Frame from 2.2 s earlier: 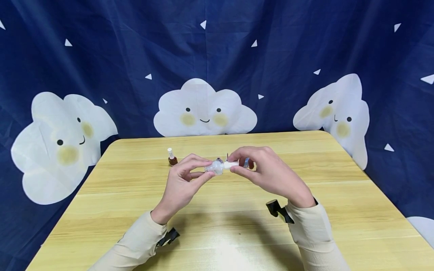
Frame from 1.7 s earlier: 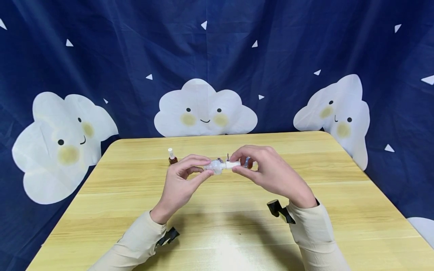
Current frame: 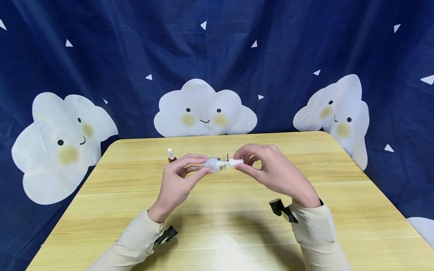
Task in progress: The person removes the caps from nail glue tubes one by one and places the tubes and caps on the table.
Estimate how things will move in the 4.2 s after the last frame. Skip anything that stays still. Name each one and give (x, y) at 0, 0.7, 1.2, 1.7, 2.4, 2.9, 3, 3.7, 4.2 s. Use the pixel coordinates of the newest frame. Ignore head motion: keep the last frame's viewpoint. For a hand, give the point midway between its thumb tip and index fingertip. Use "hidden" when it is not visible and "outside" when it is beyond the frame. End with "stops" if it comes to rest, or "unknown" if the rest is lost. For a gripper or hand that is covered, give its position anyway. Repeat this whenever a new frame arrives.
translucent nail glue bottle: (212, 165) (210, 162) (207, 160) (203, 157) (211, 156) (239, 160) (242, 161) (249, 173) (249, 173)
white cap with brush: (236, 162) (238, 160) (240, 158) (241, 152) (259, 143) (264, 150) (264, 151) (262, 163) (260, 168)
left hand: (206, 167) (204, 165) (202, 163) (199, 160) (209, 157) (237, 162) (240, 163) (247, 175) (246, 176)
right hand: (233, 165) (236, 164) (237, 162) (240, 156) (257, 146) (263, 152) (262, 153) (260, 166) (258, 171)

